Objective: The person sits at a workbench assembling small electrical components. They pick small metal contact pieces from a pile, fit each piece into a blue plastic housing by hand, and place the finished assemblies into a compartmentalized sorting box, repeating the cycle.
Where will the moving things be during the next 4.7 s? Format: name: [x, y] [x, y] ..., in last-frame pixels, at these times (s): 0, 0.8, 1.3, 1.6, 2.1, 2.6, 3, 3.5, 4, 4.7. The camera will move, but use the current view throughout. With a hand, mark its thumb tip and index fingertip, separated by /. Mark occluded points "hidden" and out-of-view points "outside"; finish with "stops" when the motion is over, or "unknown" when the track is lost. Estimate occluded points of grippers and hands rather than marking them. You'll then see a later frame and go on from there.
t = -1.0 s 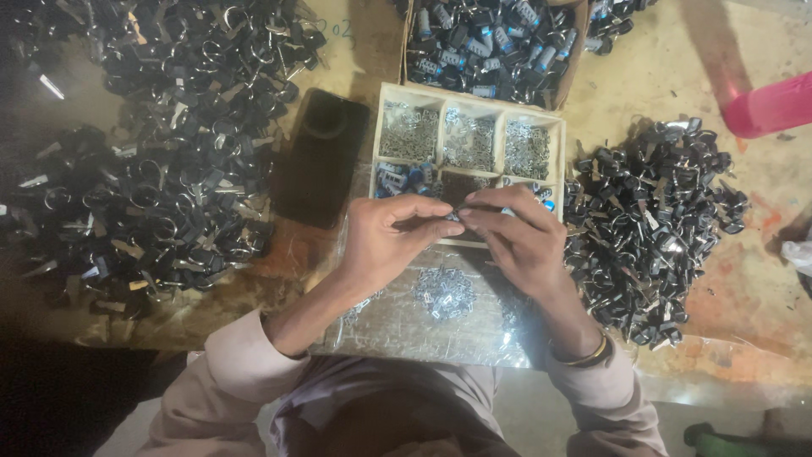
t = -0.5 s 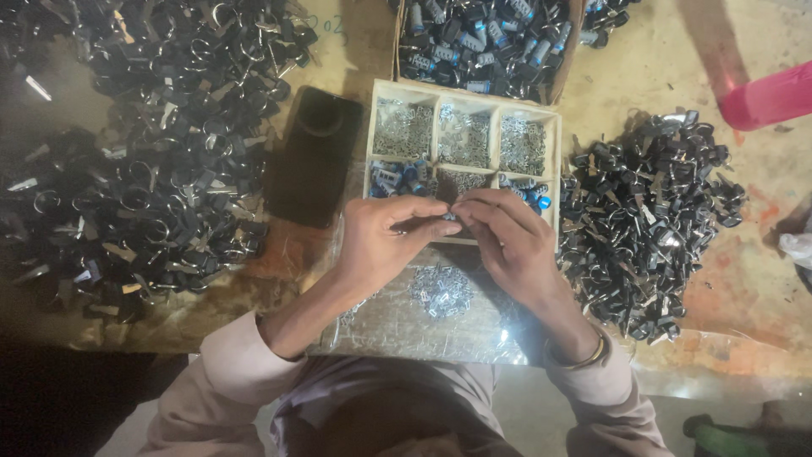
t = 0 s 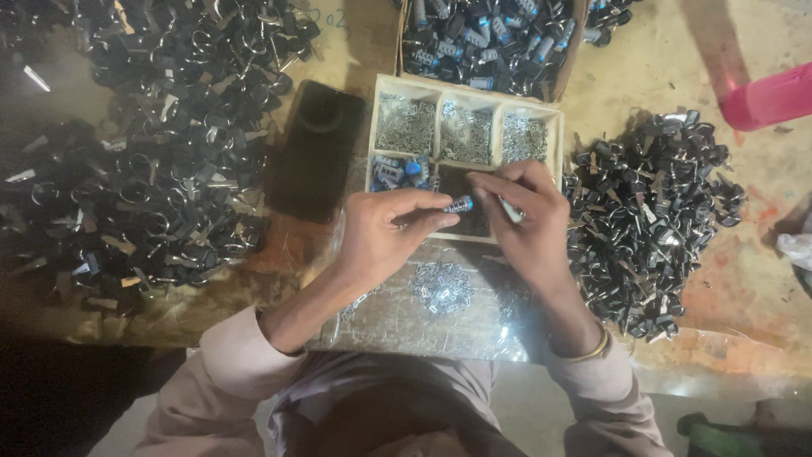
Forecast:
right hand: [479, 203]/[470, 182] [474, 201]/[471, 193] [463, 206]/[454, 198] [469, 201]/[461, 185] [478, 194]/[477, 188] [467, 206]/[466, 190] [471, 201]/[463, 180] [479, 189]/[477, 178] [477, 188]/[479, 176] [474, 210]/[460, 189]

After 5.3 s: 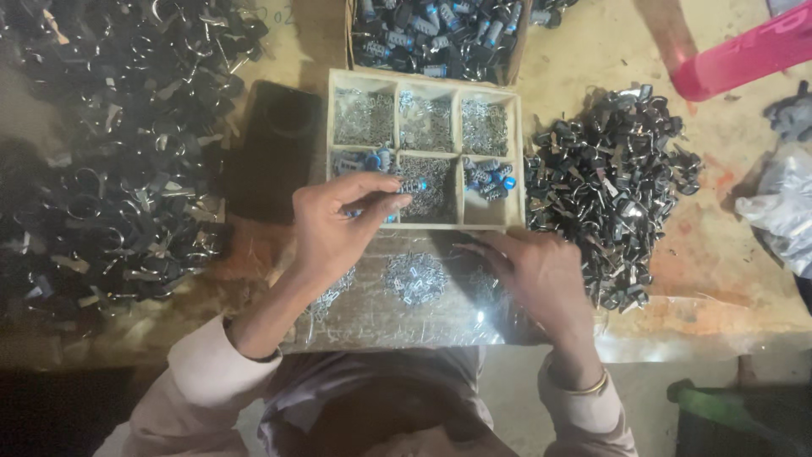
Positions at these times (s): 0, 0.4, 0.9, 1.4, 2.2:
small grey slotted cylinder housing with blue cap: [411, 187] [381, 251] [385, 339] [398, 335] [403, 337]
left hand: [402, 197]/[397, 181] [372, 265]/[363, 247] [373, 355]/[369, 334] [391, 351]/[389, 331] [389, 351]/[391, 334]
right hand: [481, 251]/[484, 242] [445, 315]/[455, 292] [442, 352]/[444, 338] [436, 340]/[436, 328] [470, 304]/[472, 284]

